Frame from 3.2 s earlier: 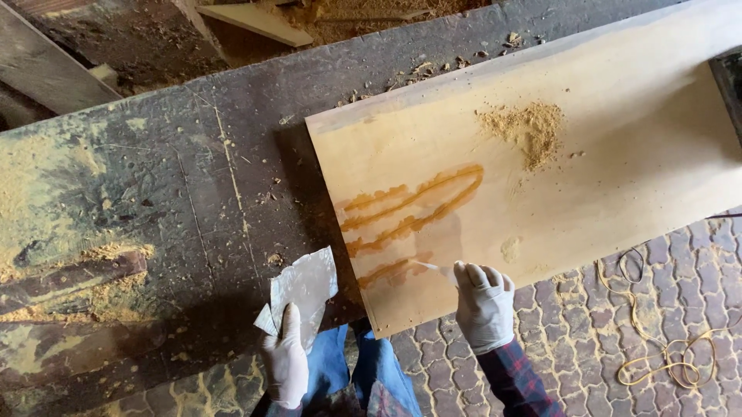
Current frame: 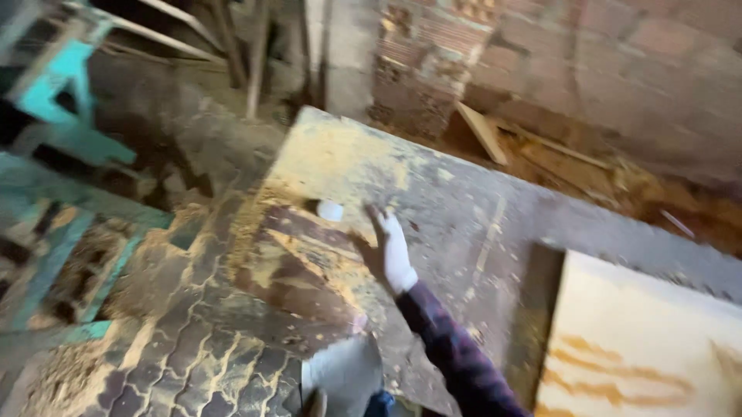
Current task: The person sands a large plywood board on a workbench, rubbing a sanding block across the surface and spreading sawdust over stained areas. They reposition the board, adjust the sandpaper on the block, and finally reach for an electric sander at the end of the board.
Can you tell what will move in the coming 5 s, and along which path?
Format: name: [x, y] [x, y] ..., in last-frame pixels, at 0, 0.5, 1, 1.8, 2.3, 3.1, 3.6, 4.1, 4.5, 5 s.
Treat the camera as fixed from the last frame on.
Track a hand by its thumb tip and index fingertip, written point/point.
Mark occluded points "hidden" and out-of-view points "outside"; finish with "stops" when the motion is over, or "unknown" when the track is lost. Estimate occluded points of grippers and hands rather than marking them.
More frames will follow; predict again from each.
folded pale gray sandpaper: hidden [480, 371] [388, 351] [524, 336] [525, 348] [503, 372] [495, 388] [501, 382] [542, 401] [509, 391]
folded dark gray sandpaper: hidden [518, 404] outside [685, 333] [667, 338] [606, 390] [683, 406] [594, 391] outside outside
right hand: [352, 236]/[367, 205] outside/[580, 400] outside [671, 329]/[684, 319] [652, 327]/[663, 314] [593, 404]/[585, 371] [680, 412]/[672, 387] [585, 412]/[587, 365] [593, 416]/[594, 392] outside/[554, 401]

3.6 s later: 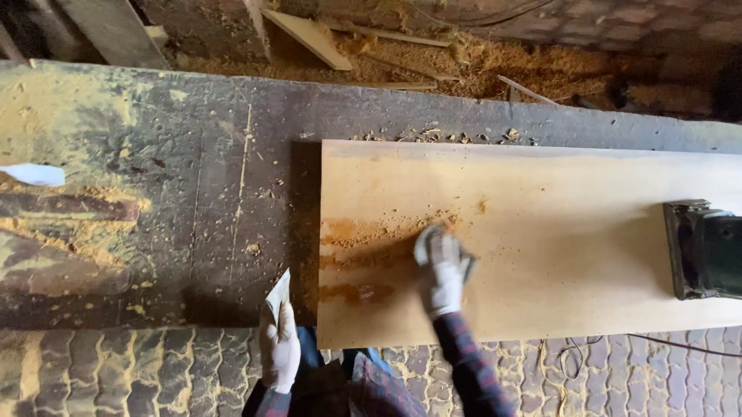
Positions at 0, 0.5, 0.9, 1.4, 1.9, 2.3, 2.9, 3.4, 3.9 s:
folded pale gray sandpaper: [278, 297] [304, 288] [317, 291] [321, 294] [320, 288] [319, 293] [310, 293] [310, 296] [298, 301]
folded dark gray sandpaper: [442, 250] [373, 266] [383, 289] [367, 304] [363, 301] [360, 298] [352, 284] [366, 308] [364, 324]
left hand: [282, 306]/[275, 289] [310, 295]/[305, 286] [323, 295]/[321, 273] [315, 294]/[327, 288] [319, 286]/[340, 296] [321, 295]/[335, 307] [314, 299]/[320, 297] [312, 301]/[324, 296] [304, 310]/[312, 298]
right hand: [438, 256]/[433, 238] [371, 286]/[362, 246] [376, 288]/[383, 267] [356, 326]/[347, 288] [351, 318]/[342, 284] [355, 314]/[339, 285] [344, 305]/[322, 279] [365, 329]/[346, 301] [354, 338]/[347, 306]

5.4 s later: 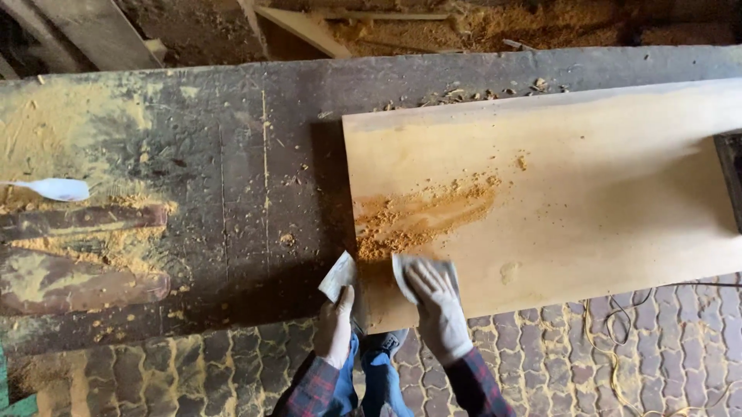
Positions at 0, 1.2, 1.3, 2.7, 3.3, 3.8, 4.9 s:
folded pale gray sandpaper: [340, 279] [346, 282] [343, 281] [346, 246] [336, 247] [319, 265] [359, 298]
folded dark gray sandpaper: [423, 278] [401, 296] [393, 281] [392, 224] [396, 248] [509, 174] [443, 246]
left hand: [348, 289]/[345, 297] [349, 286]/[359, 296] [346, 287]/[355, 285] [351, 255]/[342, 261] [342, 255]/[345, 259] [330, 276]/[328, 274] [370, 302]/[353, 291]
right hand: [417, 294]/[404, 266] [396, 312]/[380, 283] [388, 306]/[373, 271] [389, 244]/[379, 212] [389, 275]/[375, 245] [515, 188]/[503, 169] [453, 275]/[431, 249]

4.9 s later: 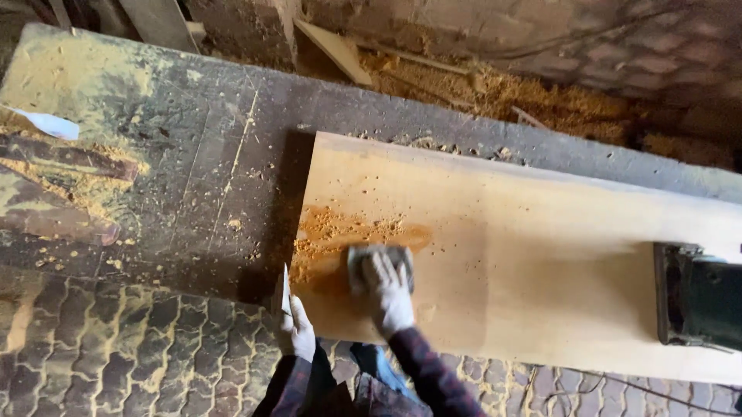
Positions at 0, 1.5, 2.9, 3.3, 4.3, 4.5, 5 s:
folded pale gray sandpaper: [285, 292] [293, 289] [300, 294] [292, 296] [276, 292] [290, 281] [289, 267]
folded dark gray sandpaper: [380, 269] [400, 247] [358, 243] [353, 230] [344, 260] [331, 277] [329, 276]
left hand: [294, 298]/[284, 284] [301, 296]/[288, 279] [311, 306]/[297, 294] [301, 301]/[285, 281] [282, 298]/[280, 289] [293, 288]/[290, 283] [286, 277]/[295, 281]
right hand: [382, 298]/[369, 268] [402, 269]/[390, 243] [355, 241]/[358, 230] [349, 251]/[342, 228] [340, 280]/[323, 262] [326, 297]/[317, 273] [317, 316]/[312, 271]

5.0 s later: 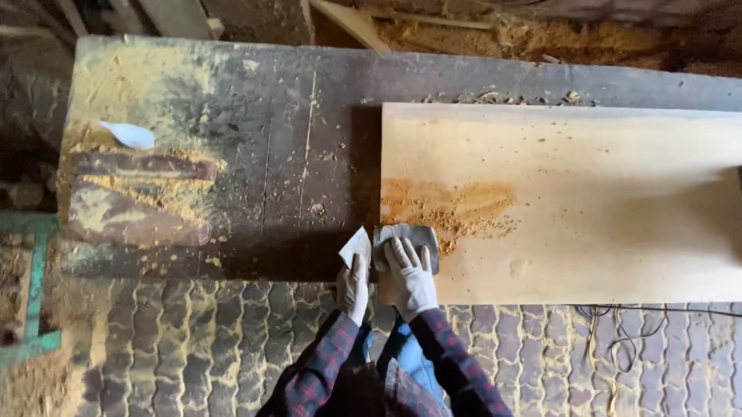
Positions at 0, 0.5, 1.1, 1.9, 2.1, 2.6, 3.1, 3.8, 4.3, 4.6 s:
folded pale gray sandpaper: [356, 249] [359, 250] [360, 251] [364, 257] [365, 262] [372, 262] [366, 265] [342, 254] [344, 255] [341, 250]
folded dark gray sandpaper: [406, 249] [433, 266] [439, 239] [432, 225] [452, 233] [439, 236] [455, 237] [435, 220] [403, 271] [419, 231]
left hand: [357, 258]/[361, 263] [364, 256]/[364, 254] [368, 259]/[361, 256] [372, 267]/[366, 259] [374, 268]/[366, 257] [379, 265]/[370, 252] [373, 268]/[366, 257] [346, 258]/[344, 252] [350, 260]/[349, 255] [340, 254]/[341, 253]
right hand: [399, 289]/[389, 247] [422, 285]/[416, 254] [440, 254]/[444, 229] [432, 254]/[425, 226] [443, 255]/[434, 231] [443, 259]/[430, 232] [455, 256]/[449, 240] [427, 248]/[412, 234] [399, 282]/[389, 259] [409, 263]/[400, 237]

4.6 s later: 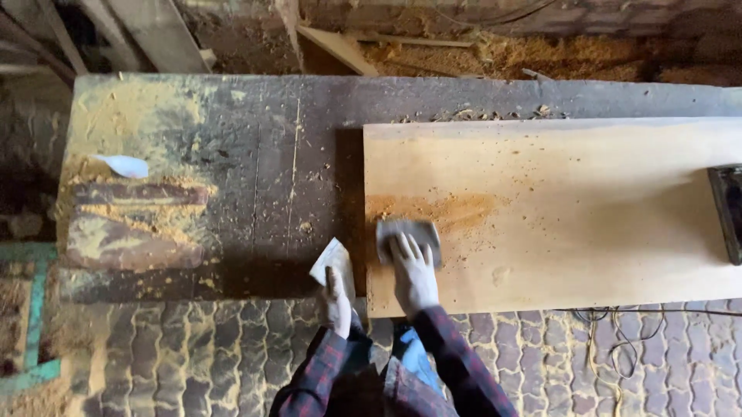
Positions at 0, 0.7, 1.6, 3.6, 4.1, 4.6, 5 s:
folded pale gray sandpaper: [333, 265] [332, 273] [322, 369] outside outside outside outside
folded dark gray sandpaper: [407, 242] [461, 228] [352, 409] outside outside outside outside
left hand: [332, 269]/[334, 268] [326, 272]/[327, 266] [335, 380]/[346, 358] outside outside outside outside
right hand: [399, 275]/[389, 249] [445, 253]/[438, 231] [349, 403]/[331, 385] outside outside outside outside

